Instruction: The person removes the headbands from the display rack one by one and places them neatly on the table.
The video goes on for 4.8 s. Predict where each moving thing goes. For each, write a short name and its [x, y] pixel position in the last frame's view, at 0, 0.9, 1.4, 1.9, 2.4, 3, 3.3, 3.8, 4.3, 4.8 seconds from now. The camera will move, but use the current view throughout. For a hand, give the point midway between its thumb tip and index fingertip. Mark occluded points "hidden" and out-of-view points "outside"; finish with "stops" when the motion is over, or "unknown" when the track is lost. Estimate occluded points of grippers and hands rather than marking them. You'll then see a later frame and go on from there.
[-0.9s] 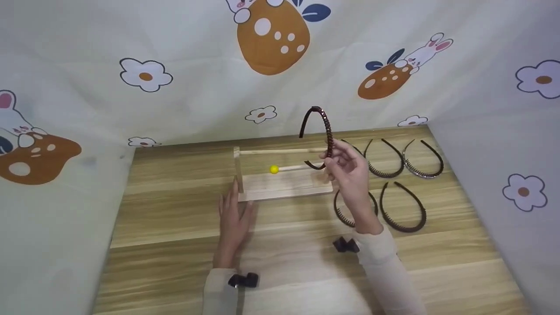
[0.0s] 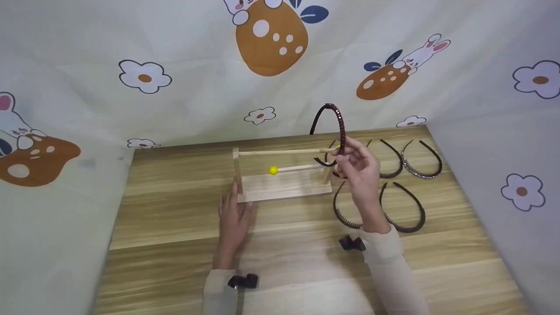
dark brown rhinestone headband: [341, 127] [357, 123] [366, 124] [370, 125] [373, 130] [381, 137] [387, 146] [394, 159] [397, 172] [404, 186]
right hand: [335, 150] [349, 148] [356, 147] [360, 148] [363, 154] [375, 161] [381, 165] [395, 177] [399, 191] [408, 201]

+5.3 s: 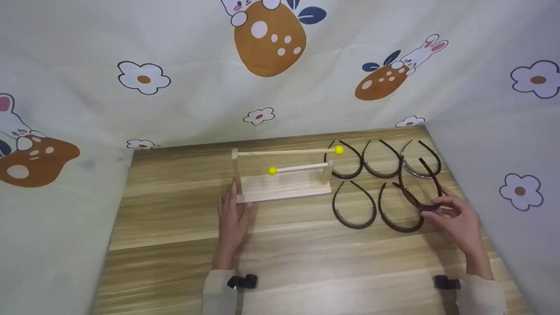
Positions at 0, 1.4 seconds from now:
dark brown rhinestone headband: [420, 199] [450, 218]
right hand: [425, 211] [454, 228]

